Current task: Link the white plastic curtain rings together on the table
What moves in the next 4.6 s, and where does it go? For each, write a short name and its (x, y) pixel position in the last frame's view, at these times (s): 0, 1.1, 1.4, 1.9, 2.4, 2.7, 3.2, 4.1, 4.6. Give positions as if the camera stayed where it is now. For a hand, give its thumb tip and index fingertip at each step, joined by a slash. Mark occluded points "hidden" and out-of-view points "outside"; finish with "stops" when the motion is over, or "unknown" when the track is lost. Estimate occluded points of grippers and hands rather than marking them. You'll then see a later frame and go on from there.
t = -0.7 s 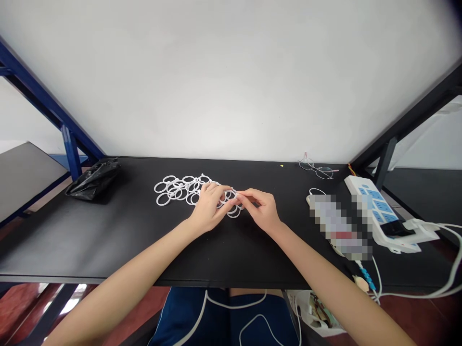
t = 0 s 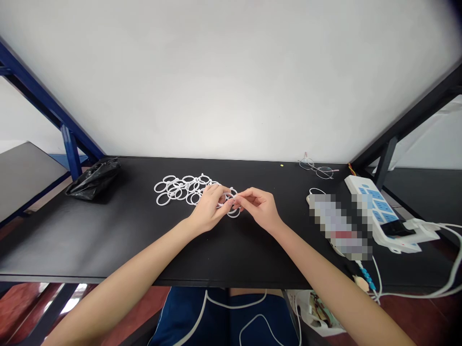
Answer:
pile of white plastic curtain rings: (191, 190) (191, 190) (191, 190) (191, 190) (191, 190) (191, 190) (199, 191) (238, 192) (231, 192)
white plastic curtain ring: (230, 198) (232, 201) (233, 203) (232, 204) (234, 210) (235, 211) hidden hidden hidden
left hand: (231, 198)/(231, 197) (233, 200)/(231, 204) (236, 201)/(235, 205) (238, 205)/(239, 205) (236, 205)/(230, 197) (238, 211)/(234, 197) (186, 187)/(180, 173) (224, 180)/(225, 173) (198, 190)/(211, 175)
right hand: (236, 199)/(235, 200) (239, 200)/(242, 212) (242, 200)/(245, 213) (250, 199)/(247, 208) (254, 191)/(246, 198) (248, 191)/(245, 198) (210, 220)/(213, 193) (254, 192)/(248, 189) (224, 175)/(219, 172)

